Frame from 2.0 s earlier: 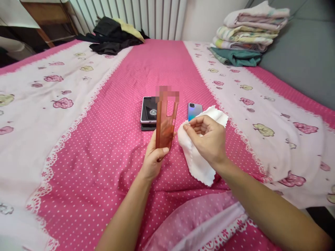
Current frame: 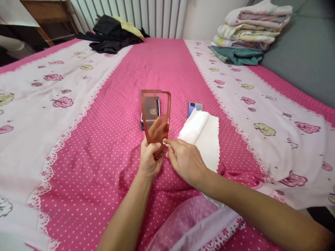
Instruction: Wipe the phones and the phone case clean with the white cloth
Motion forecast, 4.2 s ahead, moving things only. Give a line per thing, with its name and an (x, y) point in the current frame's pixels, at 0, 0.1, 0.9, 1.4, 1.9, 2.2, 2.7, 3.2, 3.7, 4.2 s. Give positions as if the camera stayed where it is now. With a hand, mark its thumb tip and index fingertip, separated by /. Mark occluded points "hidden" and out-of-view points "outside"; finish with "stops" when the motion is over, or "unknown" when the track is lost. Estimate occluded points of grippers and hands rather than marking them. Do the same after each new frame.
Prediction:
translucent red-brown phone case: (157, 124) (156, 125) (159, 126) (164, 124) (159, 123) (152, 126) (154, 128) (147, 144) (149, 144) (156, 141)
white cleaning cloth: (203, 141) (203, 141) (201, 143) (201, 144) (200, 164) (200, 164) (200, 167) (199, 168) (199, 169) (196, 167)
left hand: (163, 144)/(160, 120) (161, 145)/(159, 120) (163, 148)/(162, 122) (168, 149)/(167, 124) (164, 144)/(161, 120) (157, 140)/(153, 118) (163, 142)/(156, 119) (138, 133)/(153, 121) (140, 131)/(156, 121) (160, 138)/(164, 124)
right hand: (170, 147)/(164, 140) (170, 148)/(164, 144) (171, 149)/(161, 152) (170, 150)/(161, 153) (168, 150)/(168, 152) (173, 143)/(172, 144) (172, 143)/(170, 144) (171, 152)/(177, 161) (171, 145)/(179, 157) (175, 137)/(173, 135)

